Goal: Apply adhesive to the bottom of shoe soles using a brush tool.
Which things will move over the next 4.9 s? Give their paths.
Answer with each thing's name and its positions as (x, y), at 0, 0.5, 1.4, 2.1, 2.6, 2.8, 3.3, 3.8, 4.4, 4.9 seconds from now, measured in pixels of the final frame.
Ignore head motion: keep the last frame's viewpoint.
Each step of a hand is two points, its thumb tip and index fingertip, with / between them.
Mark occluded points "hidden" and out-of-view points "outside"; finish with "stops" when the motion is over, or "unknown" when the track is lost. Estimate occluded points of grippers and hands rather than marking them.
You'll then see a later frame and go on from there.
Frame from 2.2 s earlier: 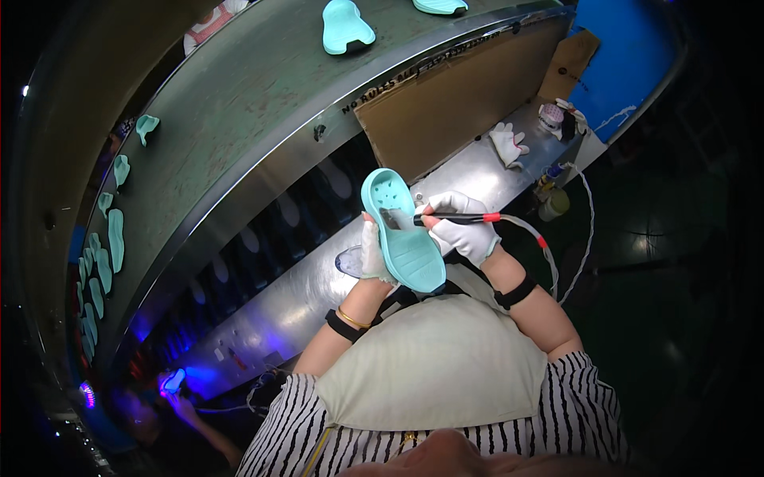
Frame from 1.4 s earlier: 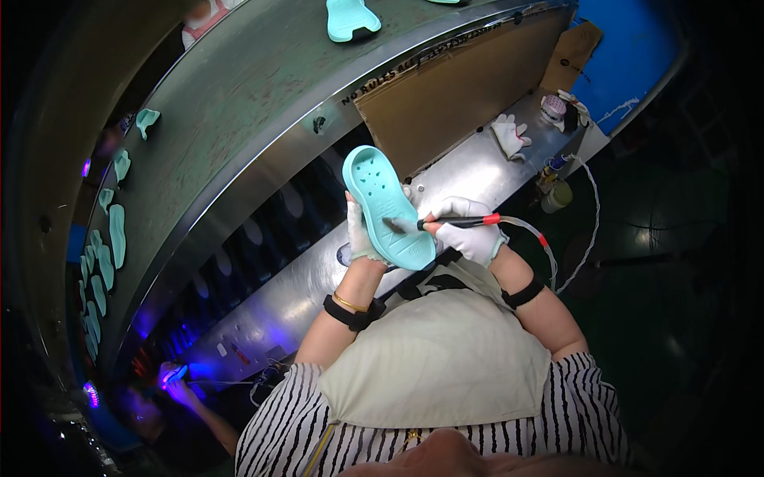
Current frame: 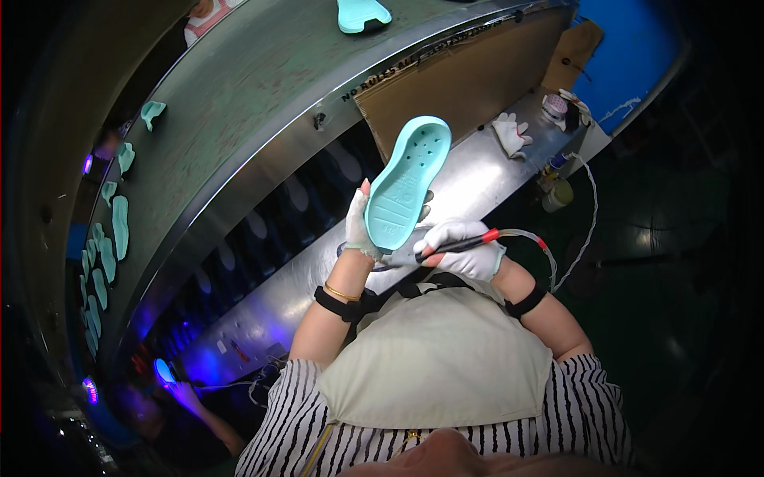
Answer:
glue brush with hose: (446, 248) (448, 232) (443, 213) (459, 190) (454, 212) (452, 196) (494, 154) (480, 185) (443, 206) (466, 193)
turquoise shoe sole: (406, 185) (423, 214) (401, 198) (396, 204) (389, 188) (394, 188) (303, 47) (312, 37) stops
turquoise shoe sole: (119, 227) (119, 227) (119, 227) (119, 227) (119, 227) (119, 227) (119, 227) (119, 227) (125, 218) (196, 250)
left hand: (363, 177)/(411, 171) (397, 190)/(413, 193) (363, 198)/(405, 188) (362, 199)/(400, 189) (352, 193)/(389, 179) (351, 190)/(397, 176) (244, 66)/(272, 55) (152, 216)/(136, 189) (139, 248)/(136, 243) (125, 250)/(159, 278)
right hand: (428, 262)/(427, 251) (439, 254)/(434, 240) (423, 216)/(424, 213) (443, 194)/(441, 187) (431, 212)/(436, 219) (437, 189)/(433, 198) (499, 140)/(484, 140) (470, 196)/(472, 179) (432, 215)/(433, 201) (452, 199)/(453, 188)

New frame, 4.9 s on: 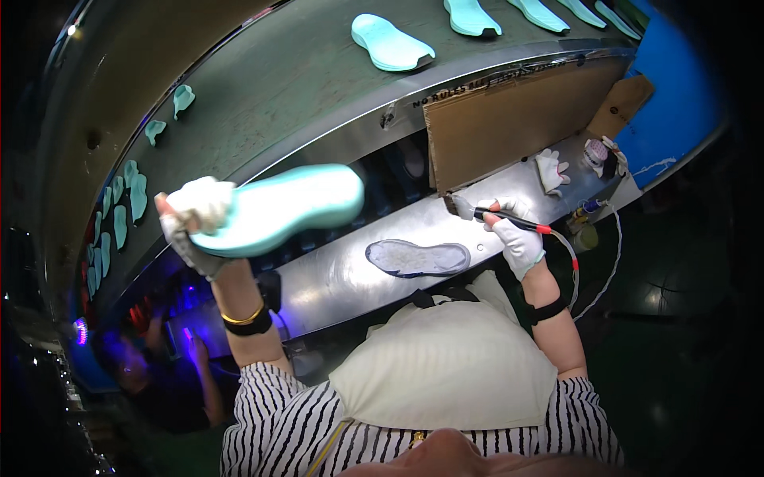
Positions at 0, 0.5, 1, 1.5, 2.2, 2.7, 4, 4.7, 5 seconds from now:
glue brush with hose: (501, 217) (495, 220) (478, 223) (469, 260) (474, 266) (475, 261) (512, 234) (497, 230) (481, 259)
turquoise shoe sole: (282, 209) (430, 258) (445, 247) (432, 248) (418, 213) (422, 209) (415, 212) (457, 239) (448, 231)
left hand: (164, 199)/(192, 233) (387, 196)/(439, 195) (397, 202)/(437, 191) (388, 195)/(441, 196) (368, 211)/(431, 192) (364, 199)/(443, 185) (346, 170)/(410, 160) (416, 210)/(453, 206) (402, 208)/(445, 195)
right hand: (488, 220)/(491, 209) (477, 221)/(482, 208) (457, 226)/(461, 215) (450, 263)/(452, 254) (454, 268)/(458, 260) (458, 267)/(460, 262) (498, 242)/(502, 227) (474, 231)/(478, 222) (463, 258)/(467, 251)

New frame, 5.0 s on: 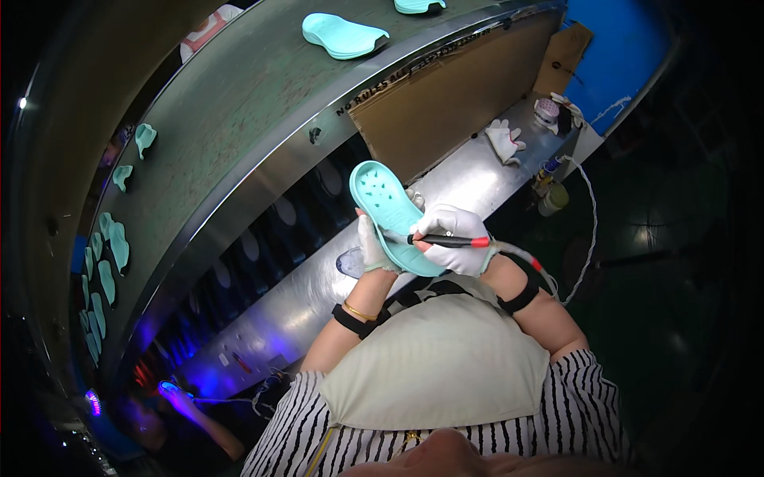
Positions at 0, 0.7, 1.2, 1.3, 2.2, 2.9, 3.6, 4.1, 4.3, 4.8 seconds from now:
glue brush with hose: (438, 240) (452, 226) (445, 248) (449, 236) (434, 244) (451, 218) (433, 231) (441, 228) (443, 210) (445, 203)
turquoise shoe sole: (395, 219) (395, 204) (389, 193) (395, 191) (411, 197) (406, 201) (389, 200) (386, 205) (399, 206) (400, 215)
left hand: (355, 208)/(395, 187) (352, 211)/(408, 186) (352, 197)/(397, 179) (352, 199)/(400, 182) (362, 188)/(401, 187) (359, 197)/(395, 190) (358, 208)/(398, 193) (353, 215)/(386, 191) (363, 219)/(394, 198) (364, 219)/(408, 200)
right hand: (420, 243)/(422, 235) (434, 233)/(434, 227) (423, 258)/(423, 250) (429, 245)/(430, 237) (422, 260)/(418, 245) (434, 233)/(432, 222) (410, 235)/(412, 234) (419, 226)/(422, 224) (420, 204)/(426, 201) (423, 204)/(428, 198)

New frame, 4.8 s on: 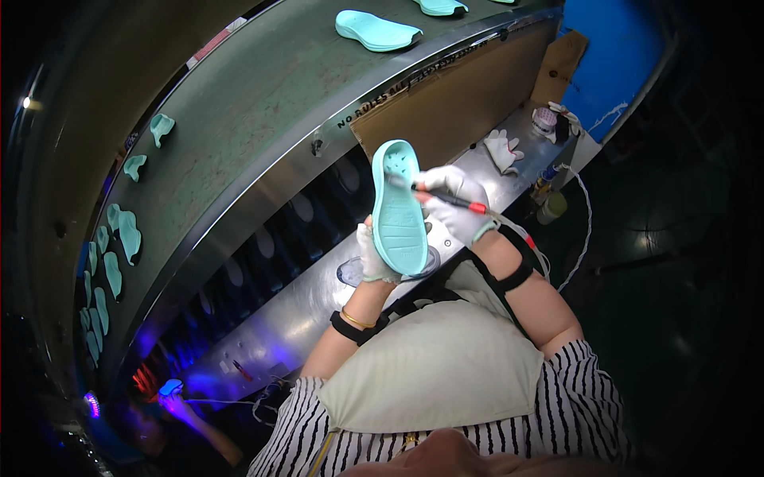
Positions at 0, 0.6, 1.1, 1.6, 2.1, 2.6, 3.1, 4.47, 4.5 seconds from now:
glue brush with hose: (441, 196) (456, 230) (469, 184) (478, 207) (461, 220) (439, 221) (455, 215) (447, 267) (448, 266)
turquoise shoe sole: (399, 207) (392, 205) (404, 210) (294, 78) (298, 72) stops
turquoise shoe sole: (129, 236) (129, 236) (129, 236) (129, 236) (129, 236) (143, 243) (340, 302) (385, 271) (388, 271)
left hand: (365, 212)/(407, 196) (358, 215)/(386, 184) (371, 213)/(395, 183) (261, 99)/(320, 78) (159, 220)/(143, 198) (145, 254)/(142, 251) (285, 223)/(319, 230) (346, 254)/(400, 239) (349, 259)/(403, 244)
right hand: (420, 196)/(424, 190) (442, 237)/(443, 233) (451, 184)/(456, 184) (457, 209)/(461, 204) (442, 225)/(444, 217) (423, 228)/(422, 220) (435, 222)/(438, 208) (427, 277)/(428, 271) (430, 275)/(430, 269)

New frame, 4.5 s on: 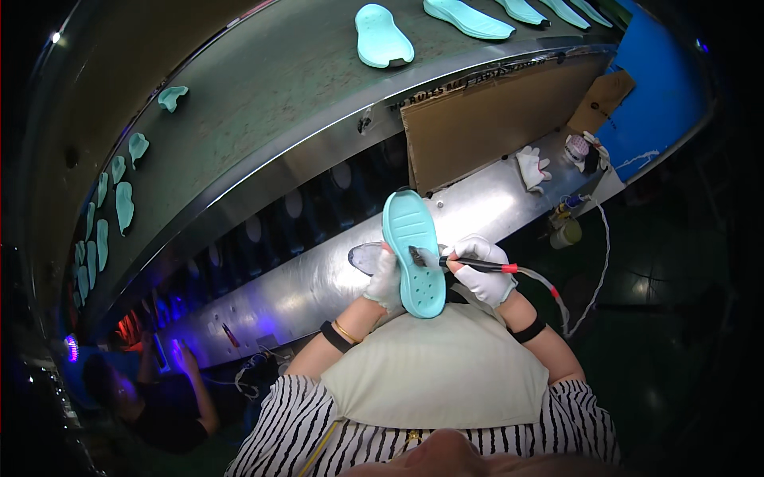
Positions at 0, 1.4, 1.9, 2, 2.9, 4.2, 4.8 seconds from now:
glue brush with hose: (468, 262) (450, 268) (486, 241) (493, 235) (459, 249) (475, 265) (475, 266)
turquoise shoe sole: (413, 254) (421, 223) (393, 192) (375, 212) (423, 231) (432, 198) (430, 194)
left hand: (374, 236)/(426, 232) (402, 193)/(431, 209) (337, 177)/(388, 162) (313, 175)/(367, 153) (389, 208)/(430, 200) (386, 200)/(439, 190) (386, 186)/(440, 191)
right hand: (449, 267)/(451, 262) (439, 279)/(438, 275) (470, 255)/(471, 242) (476, 247)/(479, 233) (442, 248)/(444, 239) (453, 267)/(459, 261) (453, 274)/(456, 265)

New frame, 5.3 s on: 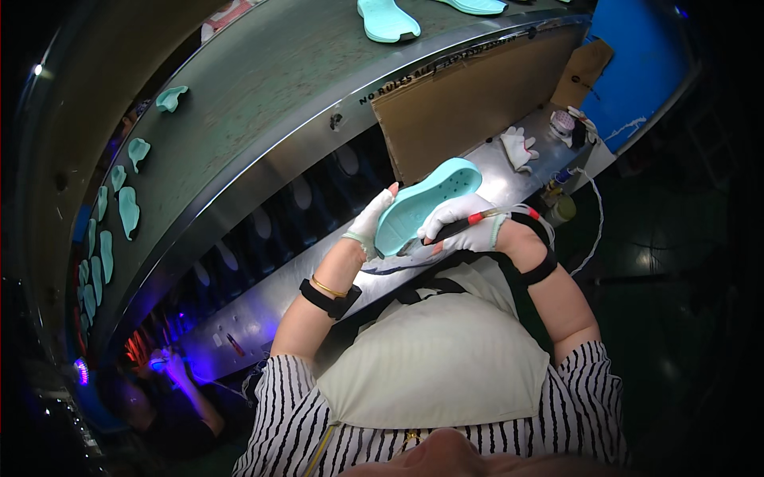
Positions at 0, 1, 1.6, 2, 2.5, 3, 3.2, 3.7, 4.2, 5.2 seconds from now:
glue brush with hose: (445, 233) (454, 196) (455, 181) (464, 214) (516, 205) (504, 205) (463, 207) (472, 188) (479, 201) (423, 250)
turquoise shoe sole: (424, 204) (404, 191) (399, 200) (389, 190) (360, 117) (317, 45) stops
turquoise shoe sole: (128, 210) (128, 210) (128, 210) (128, 210) (128, 210) (128, 210) (128, 210) (147, 205) (293, 269) (391, 247)
left hand: (389, 185)/(416, 199) (371, 192)/(413, 183) (362, 200)/(406, 196) (356, 191)/(386, 179) (308, 115)/(370, 98) (266, 131)/(273, 126) (153, 212)/(135, 193) (141, 230)/(137, 222) (228, 187)/(248, 221) (343, 205)/(391, 187)
right hand: (440, 253)/(433, 239) (434, 192)/(438, 189) (437, 188)/(441, 178) (446, 218)/(444, 211) (497, 207)/(506, 201) (491, 210)/(497, 201) (457, 216)/(458, 207) (455, 195)/(457, 185) (459, 204)/(463, 191) (410, 248)/(411, 236)

